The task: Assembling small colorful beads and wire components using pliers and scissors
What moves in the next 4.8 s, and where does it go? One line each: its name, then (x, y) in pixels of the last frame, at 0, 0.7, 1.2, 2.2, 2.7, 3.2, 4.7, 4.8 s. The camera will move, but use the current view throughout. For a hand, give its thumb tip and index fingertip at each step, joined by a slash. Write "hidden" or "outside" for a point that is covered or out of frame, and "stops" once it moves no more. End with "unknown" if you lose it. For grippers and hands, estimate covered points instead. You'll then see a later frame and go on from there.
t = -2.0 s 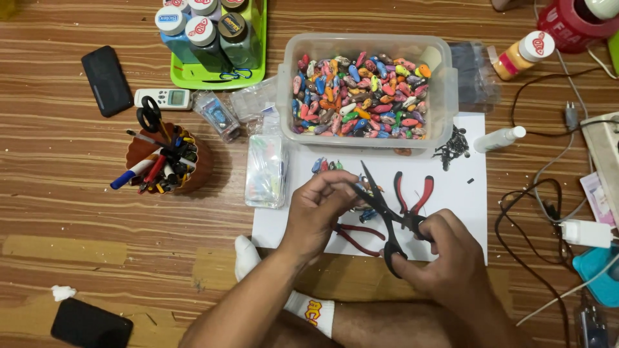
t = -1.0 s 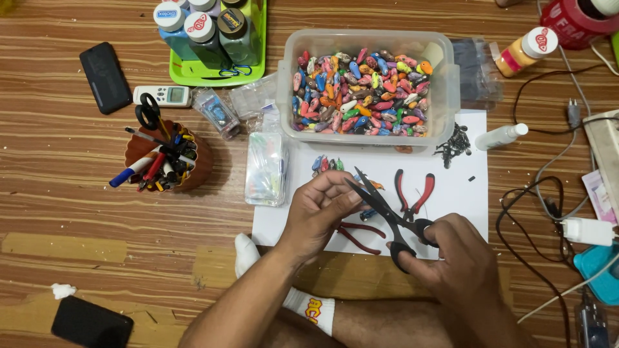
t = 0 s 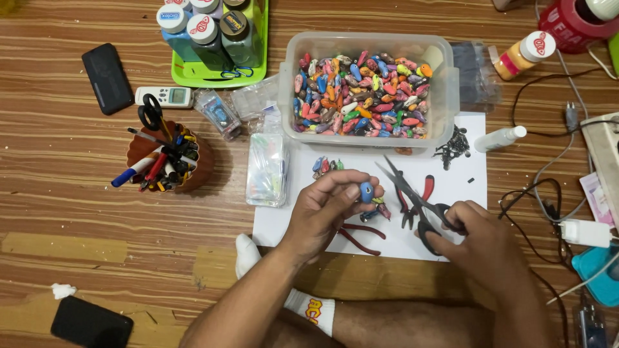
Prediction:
blue lure-shaped bead: (366, 191) (371, 189) (374, 188) (374, 187) (377, 188) (376, 188) (367, 249) (366, 247)
left hand: (354, 192)/(367, 178) (376, 202)/(384, 190) (375, 199)/(382, 179) (382, 198)/(382, 184) (385, 198)/(385, 185) (383, 199)/(385, 185) (407, 257)/(399, 229) (407, 255)/(398, 227)
right hand: (433, 240)/(452, 232) (412, 226)/(422, 229) (425, 197)/(422, 194) (458, 155)/(465, 150) (454, 156)/(457, 156) (465, 155)/(466, 159) (415, 284)/(421, 281) (412, 282)/(422, 277)

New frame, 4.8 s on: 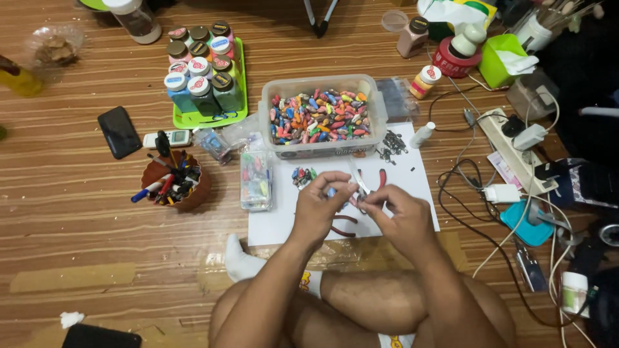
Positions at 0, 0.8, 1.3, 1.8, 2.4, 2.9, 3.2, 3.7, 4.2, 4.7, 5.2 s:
blue lure-shaped bead: (331, 192) (327, 182) (325, 182) (322, 183) (324, 186) hidden hidden hidden (313, 170) (317, 164) (332, 169)
thin metal wire needle: hidden (374, 171) hidden hidden hidden hidden hidden hidden (359, 172) (362, 161) (345, 187)
left hand: (355, 188)/(349, 178) (352, 183)/(348, 173) (345, 181)/(347, 177) (341, 182)/(344, 178) (342, 190)/(337, 164) (332, 175)/(334, 176) (332, 177)/(338, 179) (336, 175)/(338, 169) (324, 174)/(324, 162) (322, 168)/(321, 159) (324, 170)/(330, 161)
right hand: (362, 207)/(366, 200) (387, 170)/(377, 165) (394, 183)/(381, 185) (385, 182)/(373, 184) (346, 184)/(340, 180) (345, 182)/(344, 177) (344, 181)/(341, 179) (343, 179)/(339, 175) (376, 178)/(377, 173) (370, 169)/(369, 163) (347, 193)/(349, 184)

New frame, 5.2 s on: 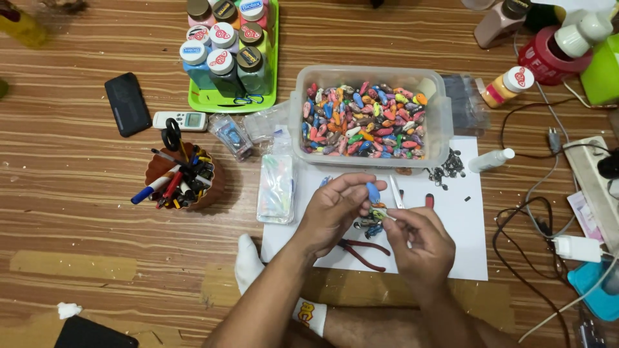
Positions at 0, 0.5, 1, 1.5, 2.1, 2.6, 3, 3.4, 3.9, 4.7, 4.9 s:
blue lure-shaped bead: (373, 192) (373, 196) (381, 203) (381, 203) (383, 209) (382, 211) (374, 196) (377, 203) (372, 194) (377, 199) (379, 201)
left hand: (362, 194)/(372, 179) (359, 193)/(375, 183) (368, 201)/(385, 193) (369, 201)/(384, 192) (373, 207)/(384, 201) (376, 208)/(382, 204) (373, 204)/(371, 186) (383, 213)/(374, 198) (375, 200)/(364, 185) (366, 201)/(378, 187) (370, 204)/(380, 189)
right hand: (388, 224)/(392, 212) (385, 226)/(387, 217) (385, 226)/(388, 218) (388, 226)/(390, 218) (385, 229)/(387, 219) (388, 227)/(387, 218) (379, 224)/(380, 211) (377, 222)/(374, 210) (379, 214)/(380, 210) (384, 222)/(387, 212) (385, 224)/(388, 213)

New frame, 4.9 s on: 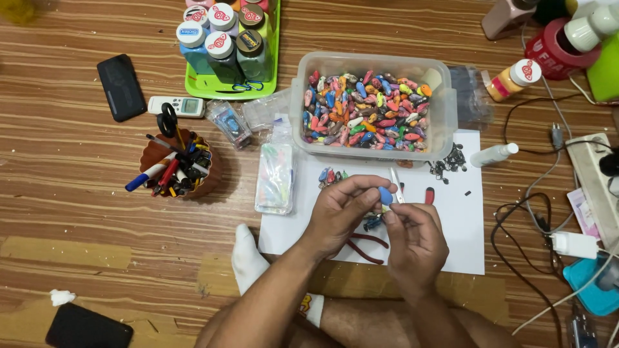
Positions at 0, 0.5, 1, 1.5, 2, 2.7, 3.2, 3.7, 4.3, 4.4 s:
blue lure-shaped bead: (385, 195) (388, 198) (388, 200) (387, 201) (386, 211) (367, 183) (368, 188) (384, 209) (373, 208) (372, 210)
thin metal wire needle: hidden hidden hidden hidden hidden (373, 205) (369, 177) hidden hidden hidden
left hand: (375, 197)/(386, 183) (378, 199)/(389, 188) (377, 200)/(388, 190) (377, 202)/(388, 189) (377, 210)/(385, 202) (375, 196)/(365, 176) (378, 200)/(362, 180) (387, 214)/(386, 198) (368, 214)/(373, 201) (376, 223)/(376, 204)
right hand: (389, 218)/(393, 207) (392, 218)/(395, 209) (391, 219)/(395, 211) (393, 221)/(394, 211) (392, 226)/(392, 217) (375, 221)/(376, 212) (372, 222)/(374, 211) (398, 208)/(403, 197) (386, 216)/(384, 198) (390, 216)/(387, 205)

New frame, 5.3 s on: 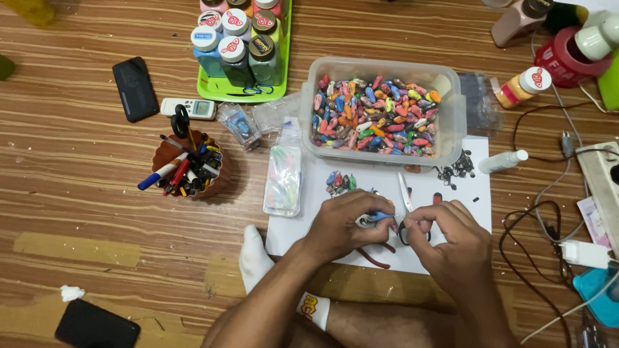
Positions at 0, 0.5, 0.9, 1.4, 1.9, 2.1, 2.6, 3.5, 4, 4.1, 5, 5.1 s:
blue lure-shaped bead: (380, 217) (395, 208) (403, 208) (407, 211) (405, 211) (406, 209) (410, 209) (406, 213) (401, 211) (400, 209) (407, 210) (407, 210)
left hand: (386, 225)/(388, 211) (391, 225)/(390, 184) (384, 213)/(388, 205) (390, 215)/(397, 210) (389, 215)/(390, 208) (390, 215)/(391, 207) (397, 213)/(398, 211) (401, 217)/(404, 212) (406, 222)/(401, 203) (404, 219)/(402, 202) (403, 218)/(404, 207) (405, 217)/(404, 208)
right hand: (411, 227)/(411, 221) (407, 221)/(403, 204) (410, 221)/(409, 206) (412, 223)/(413, 206) (420, 217)/(421, 208) (428, 214)/(427, 206) (431, 205)/(427, 204) (412, 215)/(408, 208) (412, 211)/(406, 205) (414, 211)/(409, 204) (421, 205)/(416, 200) (421, 205)/(417, 200)

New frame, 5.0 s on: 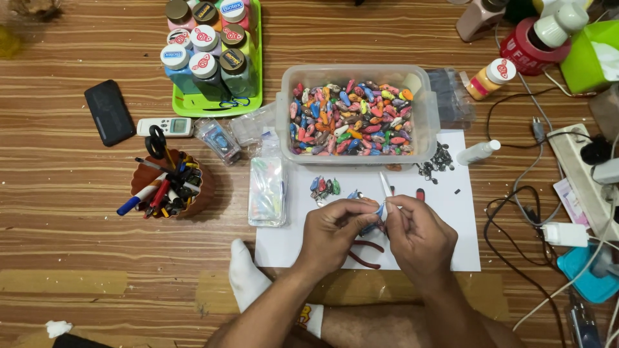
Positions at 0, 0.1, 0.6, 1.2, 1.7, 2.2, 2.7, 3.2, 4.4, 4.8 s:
blue lure-shaped bead: (380, 210) (380, 210) (369, 205) (366, 201) (364, 198) (359, 202) (358, 212) (356, 214) (359, 208) (360, 209)
left hand: (378, 218)/(377, 207) (379, 217)/(377, 208) (373, 214)/(354, 203) (363, 215)/(350, 218) (364, 207)/(357, 191) (360, 205)/(360, 187) (357, 212)/(363, 201) (356, 211)/(359, 202) (355, 220)/(361, 198) (348, 214)/(354, 194)
right hand: (392, 203)/(387, 198) (393, 203)/(388, 198) (386, 204)/(380, 199) (451, 187)/(450, 179) (393, 203)/(393, 200) (366, 211)/(365, 209) (367, 220)/(367, 212) (370, 212)/(363, 211) (371, 224)/(373, 208) (365, 232)/(374, 213)

